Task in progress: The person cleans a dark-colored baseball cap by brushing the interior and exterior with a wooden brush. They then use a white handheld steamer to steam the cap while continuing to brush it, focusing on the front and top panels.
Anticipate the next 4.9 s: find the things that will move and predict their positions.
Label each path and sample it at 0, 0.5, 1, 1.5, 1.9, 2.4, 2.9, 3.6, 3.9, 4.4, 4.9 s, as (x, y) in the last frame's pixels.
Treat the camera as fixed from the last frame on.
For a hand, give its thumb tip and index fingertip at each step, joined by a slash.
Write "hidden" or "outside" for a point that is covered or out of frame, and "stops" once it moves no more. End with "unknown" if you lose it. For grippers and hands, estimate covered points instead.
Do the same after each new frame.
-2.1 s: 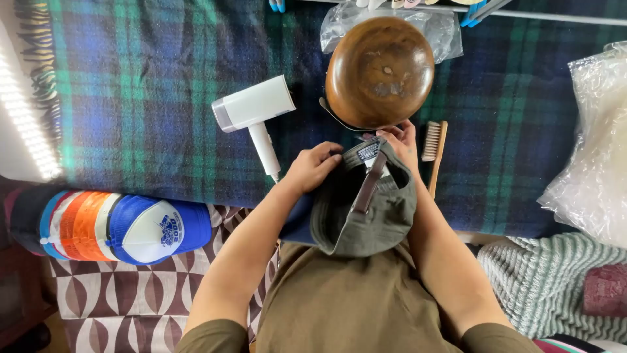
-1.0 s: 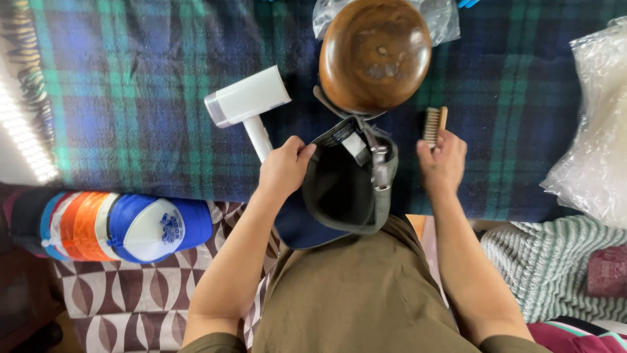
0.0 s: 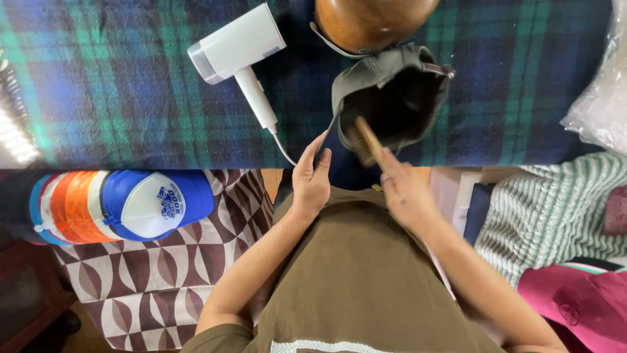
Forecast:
dark olive baseball cap with navy brim: (382, 113) (380, 112) (404, 105) (398, 110) (395, 111) (375, 112) (374, 132) (378, 134) (346, 116) (366, 114) (365, 115)
wooden brush: (372, 147) (433, 135) (387, 178) (378, 142) (376, 141) (422, 124) (426, 140) (432, 40) (456, 107) (403, 125) (395, 132)
left hand: (325, 150)/(326, 132) (331, 147)/(328, 127) (356, 151)/(347, 129) (341, 160)/(339, 141) (335, 156)/(335, 137) (325, 143)/(322, 122) (333, 121)/(333, 107) (359, 186)/(343, 140) (308, 139)/(303, 122) (330, 142)/(322, 130) (328, 138)/(320, 124)
right hand: (388, 177)/(381, 152) (445, 175)/(445, 142) (411, 209)/(400, 185) (397, 167)/(396, 155) (398, 169)/(396, 155) (436, 152)/(434, 131) (442, 175)/(453, 157) (408, 93)/(438, 78) (468, 158)/(471, 180) (416, 156)/(421, 134) (412, 158)/(410, 139)

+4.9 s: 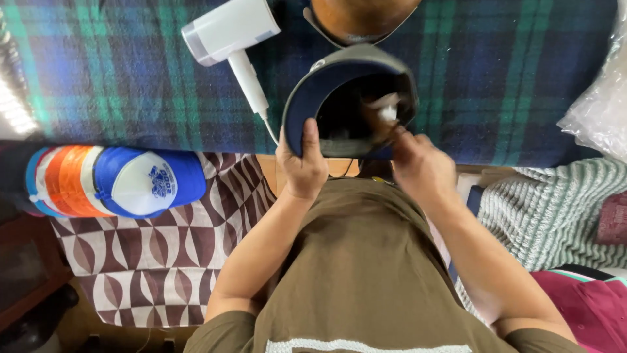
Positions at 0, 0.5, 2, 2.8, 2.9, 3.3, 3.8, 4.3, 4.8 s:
dark olive baseball cap with navy brim: (349, 102) (348, 98) (357, 94) (382, 80) (377, 79) (388, 87) (378, 98) (355, 90) (360, 101)
wooden brush: (384, 124) (395, 127) (374, 146) (379, 127) (356, 156) (373, 148) (351, 164) (373, 142) (408, 124)
left hand: (311, 123)/(303, 108) (311, 118)/(305, 103) (316, 103)/(310, 80) (368, 71)/(367, 31) (360, 68)/(359, 30) (372, 75)/(372, 32) (355, 83)/(357, 49) (327, 100)/(316, 71) (321, 113)/(309, 88)
right hand: (399, 151)/(398, 131) (406, 158)/(407, 139) (383, 170)/(389, 153) (390, 153)/(373, 118) (375, 173)/(366, 159) (391, 164)/(376, 150) (381, 183)/(364, 165) (393, 172)/(392, 154) (420, 154)/(418, 139)

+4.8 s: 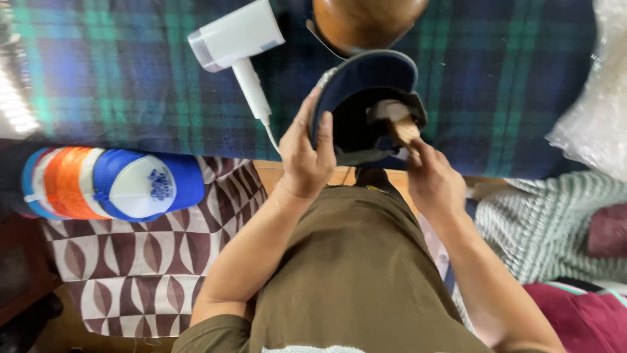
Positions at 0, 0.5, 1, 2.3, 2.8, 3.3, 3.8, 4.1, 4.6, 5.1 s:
dark olive baseball cap with navy brim: (362, 106) (343, 111) (341, 106) (349, 109) (357, 109) (363, 109) (376, 90) (375, 87) (392, 89) (380, 93)
wooden brush: (406, 132) (377, 160) (374, 125) (382, 136) (381, 134) (395, 129) (365, 135) (400, 133) (354, 160) (359, 148)
left hand: (325, 117)/(314, 92) (295, 105)/(296, 87) (303, 104)/(290, 81) (306, 125)/(291, 105) (312, 126)/(297, 103) (319, 123)/(304, 101) (344, 94)/(340, 59) (340, 75)/(330, 38) (375, 71)/(384, 28) (362, 83)/(373, 39)
right hand: (417, 162)/(416, 147) (406, 181)/(403, 166) (390, 160)/(395, 143) (396, 170)/(398, 150) (389, 167)/(391, 147) (401, 163)/(402, 145) (383, 173)/(380, 151) (414, 162)/(412, 140) (375, 179)/(353, 159) (382, 169)/(367, 151)

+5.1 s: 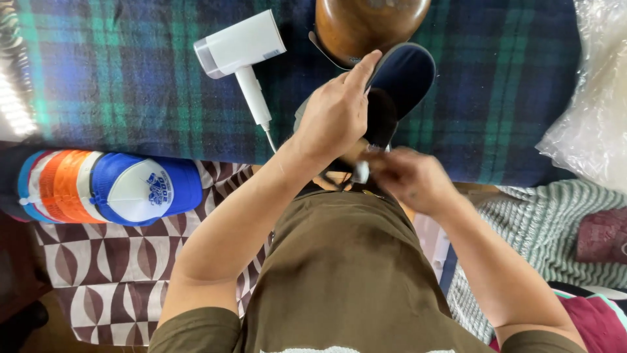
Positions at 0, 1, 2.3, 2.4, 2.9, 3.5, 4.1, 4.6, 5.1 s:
dark olive baseball cap with navy brim: (380, 102) (386, 114) (378, 150) (382, 154) (365, 129) (372, 128) (376, 131) (381, 136) (365, 145)
wooden brush: (359, 154) (354, 184) (444, 81) (426, 72) (430, 145) (404, 114) (381, 126) (358, 149) (380, 136)
left hand: (363, 93)/(373, 51) (372, 104)/(392, 70) (298, 161)/(289, 154) (316, 167)/(309, 156) (326, 154)/(326, 152) (325, 154)/(323, 144) (328, 155)/(325, 143) (331, 157)/(329, 145) (321, 161)/(318, 148)
right hand: (381, 175)/(366, 157) (376, 201)/(370, 192) (451, 131)/(459, 121) (451, 123)/(452, 112) (444, 184)/(440, 177) (407, 142)/(415, 138) (386, 146)/(391, 136) (368, 169)/(369, 158) (385, 160)/(390, 140)

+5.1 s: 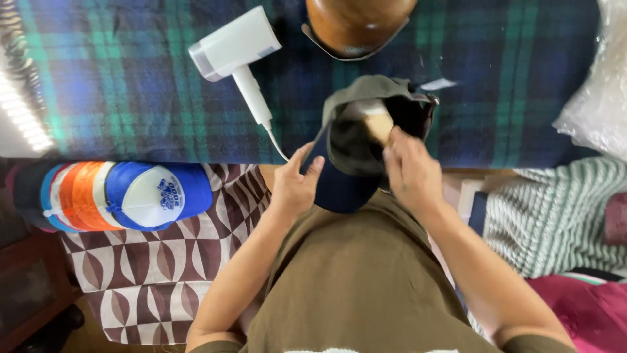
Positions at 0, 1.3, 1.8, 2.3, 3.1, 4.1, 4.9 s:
dark olive baseball cap with navy brim: (364, 137) (341, 141) (384, 116) (379, 84) (376, 93) (385, 103) (381, 110)
wooden brush: (380, 127) (437, 108) (489, 37) (390, 134) (363, 166) (368, 128) (374, 135)
left hand: (321, 157)/(317, 143) (319, 132)/(319, 120) (357, 133)/(346, 62) (340, 89)/(342, 63) (335, 97)/(335, 73) (352, 109)/(359, 84) (353, 101)/(358, 77)
right hand: (387, 151)/(392, 131) (426, 146)/(446, 141) (429, 89)/(457, 87) (412, 166)/(417, 154) (387, 187)/(378, 170) (383, 155)/(371, 139) (393, 163)/(389, 151)

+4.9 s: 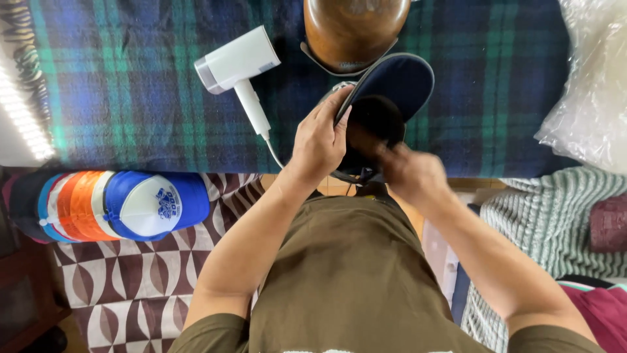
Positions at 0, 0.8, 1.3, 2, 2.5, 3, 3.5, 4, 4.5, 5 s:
dark olive baseball cap with navy brim: (374, 116) (363, 104) (371, 114) (353, 104) (350, 107) (337, 119) (363, 131) (345, 140) (356, 132) (337, 130)
wooden brush: (368, 142) (370, 157) (377, 123) (336, 147) (380, 144) (407, 95) (440, 91) (382, 126) (398, 122) (379, 137)
left hand: (348, 108)/(352, 85) (329, 104)/(331, 81) (345, 113)/(347, 93) (312, 126)/(300, 106) (306, 121)/(293, 100) (299, 135)/(286, 131) (315, 152)/(311, 147) (302, 168)/(296, 155) (305, 165)/(302, 150) (298, 138)/(292, 111)
right hand: (386, 169)/(382, 157) (395, 175)/(379, 159) (395, 155)/(396, 136) (349, 171)/(349, 158) (379, 186)/(386, 170) (407, 131)/(421, 127) (438, 127)/(445, 132) (387, 152)/(395, 141) (397, 158)/(409, 129) (397, 175)/(400, 149)

